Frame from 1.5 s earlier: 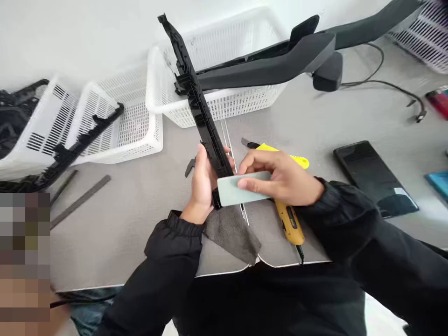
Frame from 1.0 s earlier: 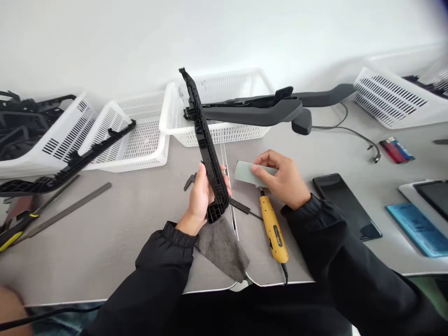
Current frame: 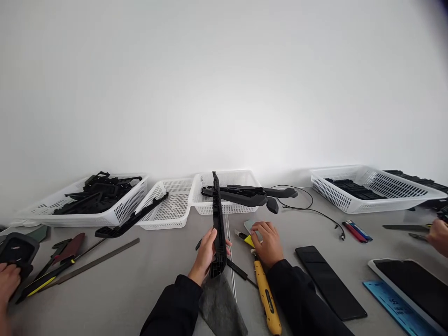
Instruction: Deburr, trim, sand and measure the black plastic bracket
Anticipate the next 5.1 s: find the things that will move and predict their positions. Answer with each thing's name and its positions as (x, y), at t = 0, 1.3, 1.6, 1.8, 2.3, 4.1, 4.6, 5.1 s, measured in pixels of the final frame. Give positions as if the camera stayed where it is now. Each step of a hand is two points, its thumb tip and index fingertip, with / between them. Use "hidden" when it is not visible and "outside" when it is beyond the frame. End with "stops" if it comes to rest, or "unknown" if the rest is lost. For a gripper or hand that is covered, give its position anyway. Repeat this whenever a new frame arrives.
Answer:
long black plastic bracket: (218, 222) (217, 240) (220, 238) (220, 238) (211, 241) (198, 274) (209, 272) (222, 256)
yellow rotary tool: (267, 297) (265, 296) (267, 301) (278, 287) (287, 293) (224, 316) (244, 317) (233, 311)
left hand: (218, 228)/(223, 236) (214, 235)/(221, 242) (219, 236)/(222, 241) (221, 239)/(226, 242) (207, 230)/(217, 240) (237, 257)/(227, 235) (229, 251)/(228, 227) (217, 235)/(232, 240)
right hand: (253, 231)/(250, 234) (257, 283)/(259, 267) (261, 289)/(264, 270) (279, 278)/(277, 263) (286, 281)/(280, 268) (225, 323)/(221, 298) (244, 324)/(239, 301) unknown

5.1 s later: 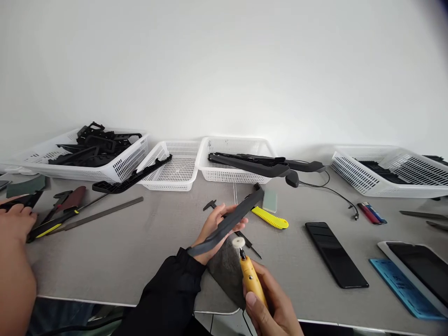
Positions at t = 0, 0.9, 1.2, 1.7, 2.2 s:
yellow rotary tool: (248, 278) (228, 267) (224, 269) (227, 268) (233, 264)
left hand: (226, 202)/(240, 208) (227, 209)/(238, 205) stops

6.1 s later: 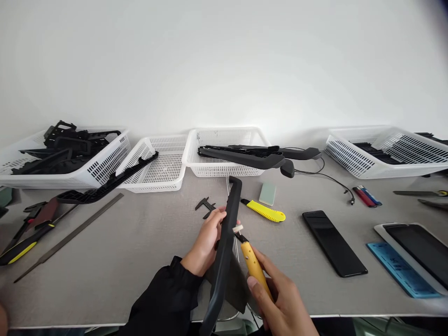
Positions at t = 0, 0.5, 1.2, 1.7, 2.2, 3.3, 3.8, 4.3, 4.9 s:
long black plastic bracket: (225, 250) (227, 251) (238, 248) (237, 250) (236, 247) (227, 250) (217, 244) (222, 247) (214, 247)
yellow rotary tool: (255, 270) (259, 272) (258, 265) (263, 242) (261, 254) hidden hidden (274, 245) (266, 245)
left hand: (228, 210)/(230, 209) (229, 215)/(233, 201) (238, 211)/(234, 199) (243, 217)/(239, 213) (239, 213)/(234, 211) (227, 206)/(223, 205) (207, 197)/(203, 196) (214, 200)/(211, 199) (210, 201)/(216, 198)
right hand: (250, 271)/(247, 246) (253, 272)/(250, 250) (251, 269)/(249, 245) (257, 242)/(255, 223) (253, 256)/(253, 232) unknown

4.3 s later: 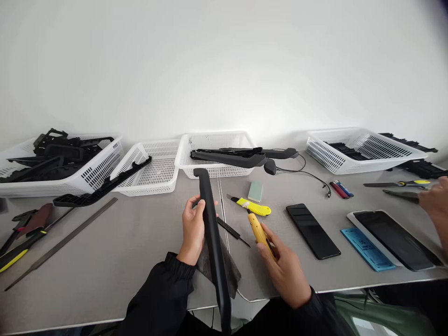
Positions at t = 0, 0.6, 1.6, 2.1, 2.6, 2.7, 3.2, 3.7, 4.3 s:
long black plastic bracket: (214, 241) (206, 241) (209, 228) (205, 241) (219, 255) (221, 259) (223, 256) (239, 260) (210, 270)
yellow rotary tool: (260, 236) (248, 224) stops
gray cloth: (229, 271) (229, 271) (214, 243) (212, 286) (225, 222) (225, 220) (224, 226) (226, 199) hidden
left hand: (205, 198)/(203, 198) (201, 199)/(207, 198) (204, 199)/(209, 194) (197, 195)/(200, 194) (210, 218)/(217, 209) (209, 220)/(216, 209) (204, 218)/(213, 204) (239, 249)/(241, 226) (221, 248)/(217, 241)
right hand: (259, 244)/(257, 225) (239, 264)/(234, 242) (213, 246)/(215, 256) (216, 290)/(218, 298) (223, 220)/(226, 228) (223, 217)/(226, 225) (222, 225)/(224, 233) (225, 201)/(229, 208) (215, 220)/(207, 227)

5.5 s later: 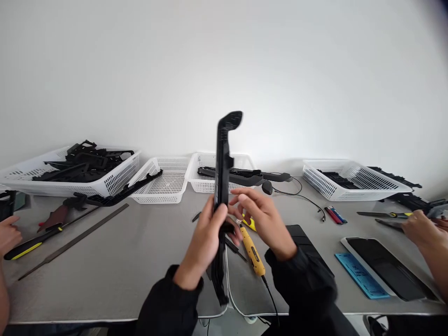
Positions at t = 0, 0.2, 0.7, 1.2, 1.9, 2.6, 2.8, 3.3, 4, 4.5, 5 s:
long black plastic bracket: (221, 201) (206, 193) (210, 216) (185, 180) (200, 204) (207, 222) (210, 223) (209, 222) (210, 222) (216, 218) (226, 210)
black caliper: (232, 245) (223, 244) (209, 243) (201, 241) (207, 241) (225, 216) (224, 216) (225, 218) (224, 220) (229, 214) (239, 206)
left hand: (229, 204)/(232, 202) (212, 184)/(213, 181) (215, 204)/(212, 207) (192, 166)/(190, 169) (202, 180)/(206, 181) (211, 205)/(210, 205) (215, 207)/(214, 207) (215, 206)/(215, 207) (211, 207)/(212, 207) (220, 218)/(220, 199) (228, 226)/(233, 215)
right hand: (236, 195)/(226, 195) (222, 225)/(218, 224) (213, 239)/(215, 237) (209, 247)/(212, 241) (210, 249)/(212, 246) (220, 211)/(217, 220) (220, 213)/(216, 219) (221, 215)/(214, 213) (222, 216)/(214, 211) (226, 211)/(220, 208) (238, 203)/(234, 201)

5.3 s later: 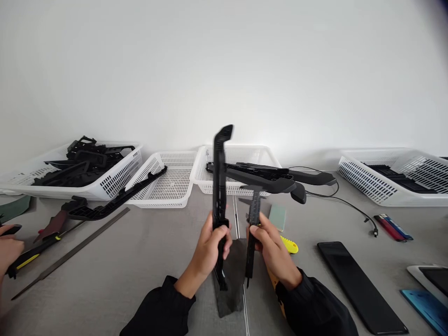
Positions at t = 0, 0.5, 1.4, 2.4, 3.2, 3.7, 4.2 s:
long black plastic bracket: (219, 207) (208, 204) (207, 203) (187, 174) (287, 224) (279, 192) (257, 184)
black caliper: (252, 231) (235, 248) (235, 251) (239, 245) (235, 266) stops
left hand: (227, 225)/(229, 211) (214, 217)/(215, 201) (214, 217)/(216, 201) (203, 207)/(208, 207) (216, 218)/(225, 205) (214, 216)/(212, 201) (224, 222)/(227, 207)
right hand: (249, 226)/(241, 220) (230, 244)/(218, 237) (231, 249)/(219, 236) (231, 244)/(234, 249) (314, 222)/(289, 207) (343, 207)/(324, 207) (283, 204)/(281, 188)

